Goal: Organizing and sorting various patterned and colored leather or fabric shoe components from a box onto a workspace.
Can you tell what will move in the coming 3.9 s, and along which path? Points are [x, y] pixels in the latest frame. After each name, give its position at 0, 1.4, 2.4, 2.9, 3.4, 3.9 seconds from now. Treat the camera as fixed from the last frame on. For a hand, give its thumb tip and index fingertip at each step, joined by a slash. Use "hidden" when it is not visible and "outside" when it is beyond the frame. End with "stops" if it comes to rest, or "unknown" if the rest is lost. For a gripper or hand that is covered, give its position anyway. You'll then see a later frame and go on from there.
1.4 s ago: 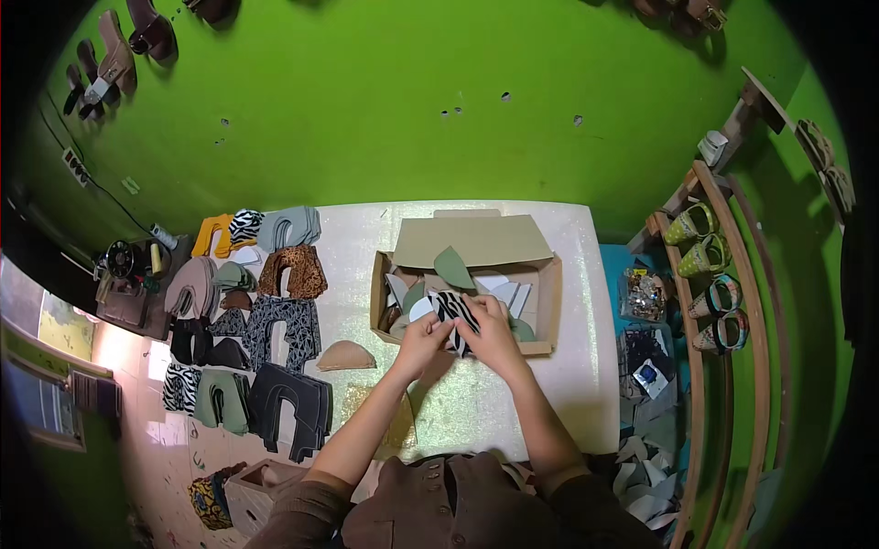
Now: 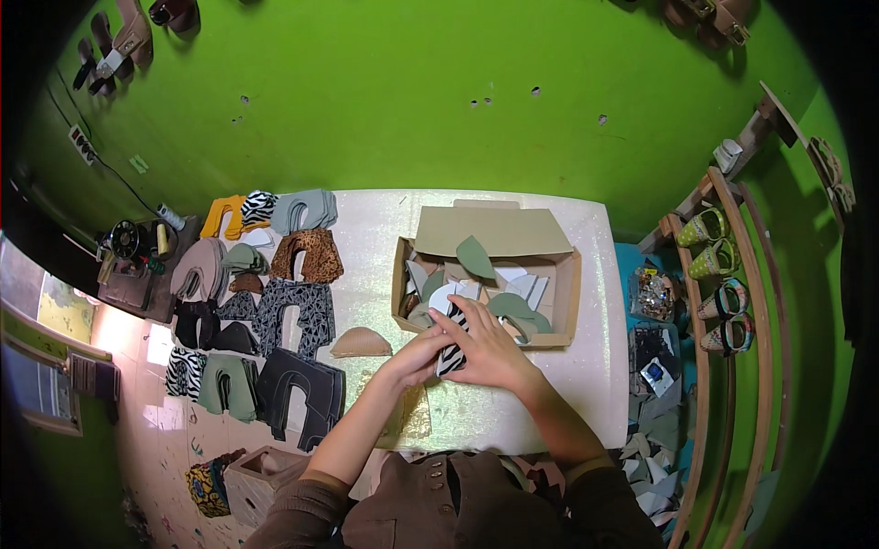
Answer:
stack of zebra-print half-moon pieces: [450, 343] [254, 210] stops
left hand: [457, 330]/[466, 325] [246, 227]/[241, 209] [248, 235]/[246, 220] [310, 289]/[313, 275] [432, 322]/[434, 313] [474, 306]/[474, 301]
right hand: [448, 378]/[434, 311] [269, 211]/[270, 203] [281, 229]/[276, 212] [325, 300]/[323, 282] [466, 326]/[458, 315] [506, 302]/[508, 292]

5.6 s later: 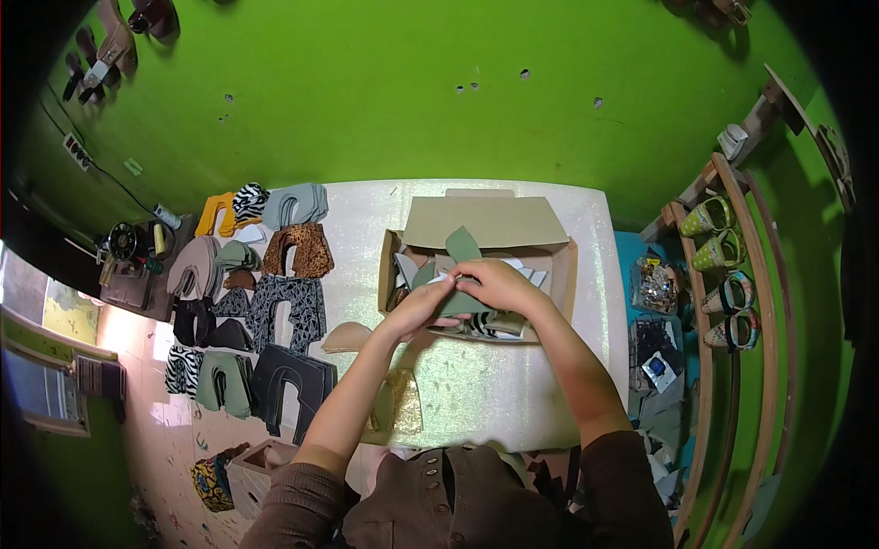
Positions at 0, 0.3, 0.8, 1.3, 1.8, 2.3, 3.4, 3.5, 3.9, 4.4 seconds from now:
bunch of green half-moon pieces: [461, 302] [440, 279] [425, 273] [444, 277] [426, 300] [307, 284] [234, 256] stops
left hand: [445, 277]/[459, 285] [424, 283]/[433, 278] [406, 275]/[419, 273] [423, 279]/[440, 282] [416, 303]/[423, 294] [291, 289]/[295, 285] [252, 300]/[251, 290] [266, 304]/[266, 294] [350, 312]/[354, 301] [456, 304]/[455, 294]
right hand: [460, 286]/[455, 280] [482, 246]/[491, 240] [468, 252]/[469, 251] [445, 306]/[437, 283] [449, 282]/[447, 267] [324, 288]/[325, 276] [270, 308]/[273, 302] [280, 315]/[281, 309] [368, 319]/[367, 312] [483, 283]/[484, 277]

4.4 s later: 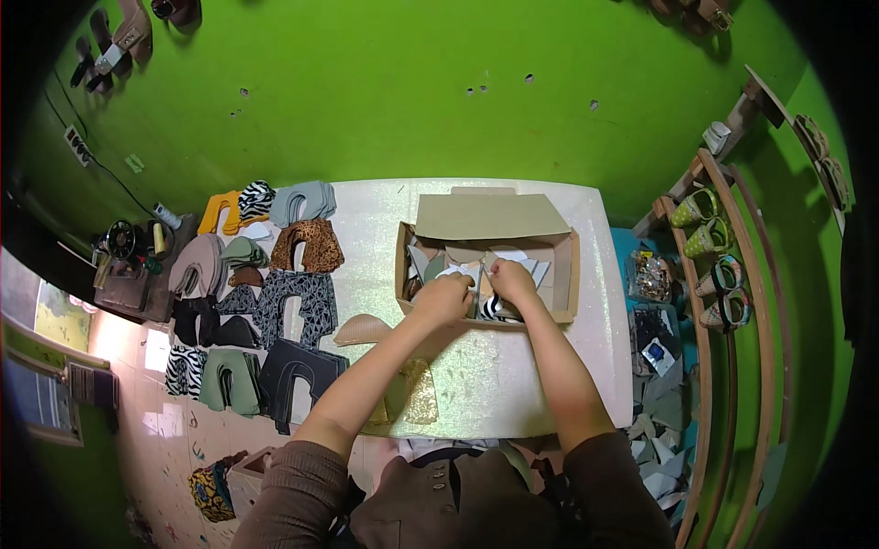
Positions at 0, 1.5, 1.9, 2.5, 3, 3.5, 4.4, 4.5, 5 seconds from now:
yellow half-moon pieces: hidden [475, 269] [455, 261] [440, 258] [476, 275] [465, 278] [296, 292] [274, 283] [234, 236]
left hand: [470, 293]/[468, 284] [471, 257]/[479, 266] [442, 264]/[447, 259] [426, 261]/[435, 257] [453, 272]/[466, 279] [452, 280]/[462, 281] [286, 299]/[290, 289] [266, 289]/[270, 281] [224, 243]/[227, 239]
right hand: [492, 276]/[492, 270] [496, 274]/[486, 266] [491, 319]/[489, 305] [503, 269]/[507, 268] [469, 298]/[473, 290] [473, 294]/[477, 266] [303, 292]/[295, 274] [281, 280]/[276, 265] [268, 218]/[273, 214]

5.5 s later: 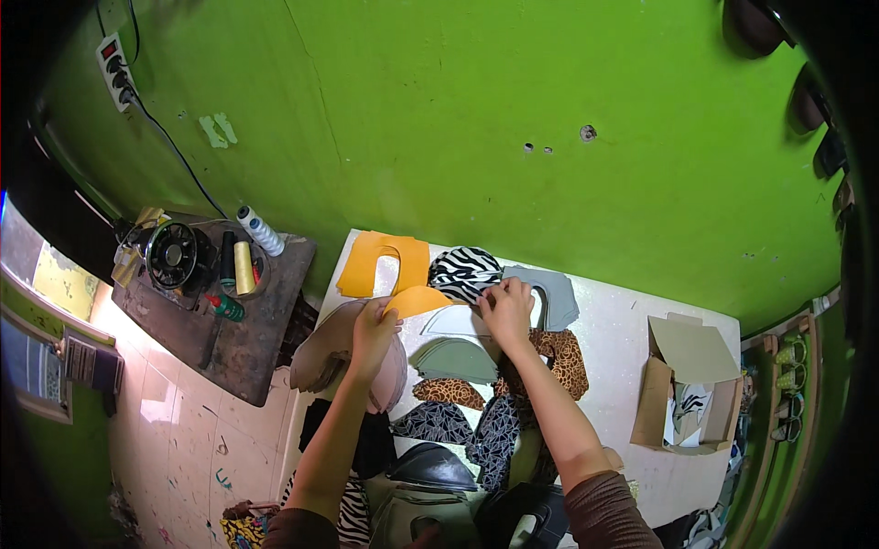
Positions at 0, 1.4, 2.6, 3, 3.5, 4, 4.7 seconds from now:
stack of zebra-print half-moon pieces: [464, 273] [456, 268] [455, 260] [455, 254] [454, 254] [453, 265] [451, 256]
yellow half-moon pieces: [416, 301] [414, 298] [415, 301] [413, 303] [413, 305] [426, 299] [453, 293]
left hand: [395, 309]/[396, 300] [391, 306]/[392, 299] [392, 311]/[393, 303] [390, 312]/[392, 305] [389, 314]/[392, 306] [403, 308]/[404, 300] [448, 300]/[442, 285]
right hand: [484, 298]/[492, 296] [463, 293]/[447, 268] [471, 282]/[461, 255] [473, 277]/[462, 259] [468, 273]/[468, 264] [477, 279]/[473, 265] [480, 272]/[477, 258]

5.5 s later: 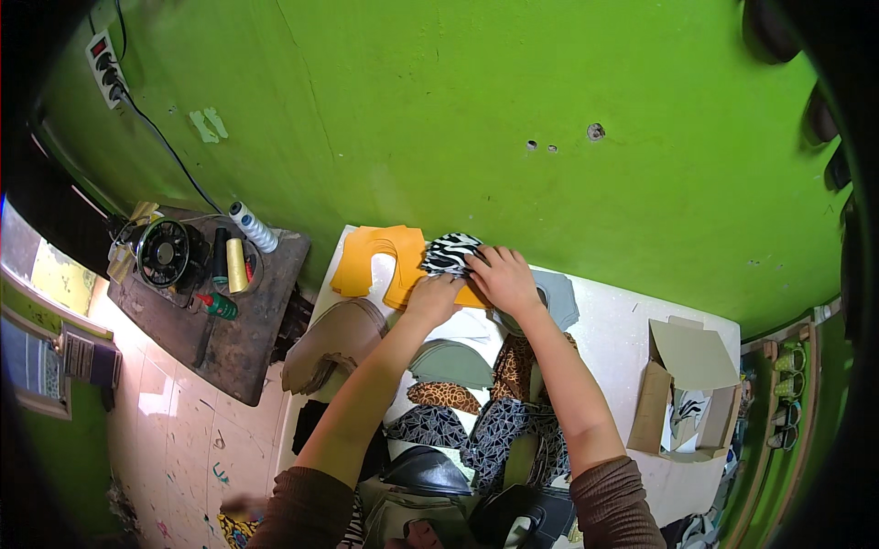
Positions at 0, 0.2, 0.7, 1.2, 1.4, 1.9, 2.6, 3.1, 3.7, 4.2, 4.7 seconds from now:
stack of zebra-print half-moon pieces: [450, 254] [452, 254] [460, 257] [465, 268] [462, 265] [458, 261] [453, 263] [461, 265] stops
white half-moon pieces: hidden hidden hidden hidden hidden hidden hidden hidden [667, 434] [667, 434] [641, 418]
left hand: [458, 307]/[459, 283] [454, 321]/[460, 295] [452, 281]/[449, 238] [452, 290]/[453, 249] [450, 283]/[450, 242] [448, 271]/[451, 237] [438, 286]/[440, 253] [441, 314]/[441, 289] unknown
right hand: [479, 275]/[472, 258] [479, 276]/[472, 259] [472, 279]/[475, 245] [477, 290]/[475, 254] [473, 285]/[474, 250] [482, 272]/[481, 250] [480, 282]/[474, 260] [498, 323]/[495, 301] [574, 446]/[575, 430] [672, 427]/[668, 418] [645, 417]/[638, 417]

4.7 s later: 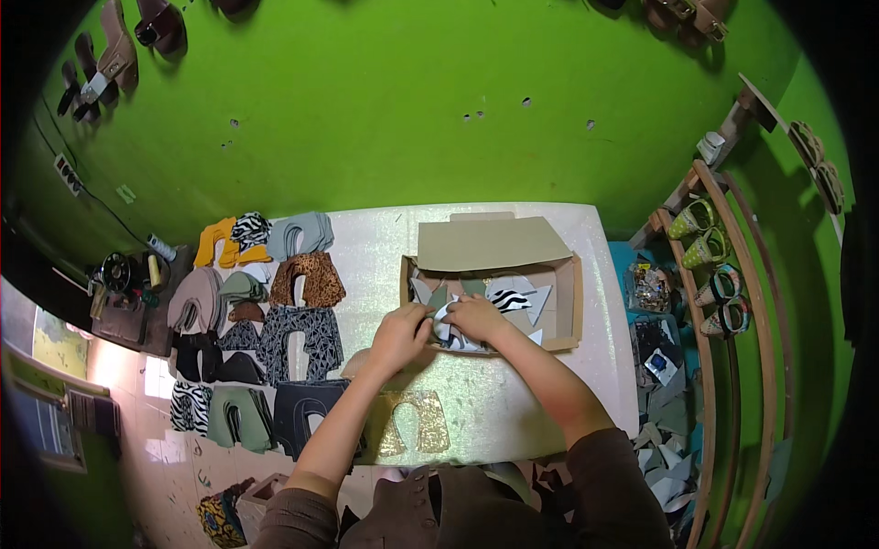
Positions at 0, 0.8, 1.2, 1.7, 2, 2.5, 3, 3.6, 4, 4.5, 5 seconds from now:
white half-moon pieces: [445, 323] [457, 317] [459, 314] [455, 307] [455, 304] [463, 308] [456, 305] [466, 312] stops
single zebra-print half-moon piece: [510, 299] [510, 299] [495, 304] [493, 332] [493, 332] [493, 332] [493, 332] [493, 332] [493, 332] [493, 332] hidden
single white half-moon piece: hidden hidden hidden hidden hidden hidden hidden [516, 357] [524, 353] [522, 285] hidden
left hand: [429, 323]/[430, 315] [454, 318]/[450, 304] [444, 316]/[439, 297] [443, 310]/[439, 295] [438, 306]/[437, 295] [438, 299]/[449, 294] [441, 308]/[445, 295] [451, 313]/[458, 302] [451, 312]/[457, 301] [443, 307]/[445, 294] [444, 303]/[454, 298]
right hand: [456, 323]/[450, 324] [482, 325]/[483, 314] [510, 298]/[504, 281] [514, 293]/[524, 280] [520, 297]/[521, 290] [476, 302]/[473, 297] [491, 301]/[490, 297] [531, 344]/[530, 339] [530, 341]/[528, 334] [533, 280]/[523, 265] [464, 303]/[444, 280]

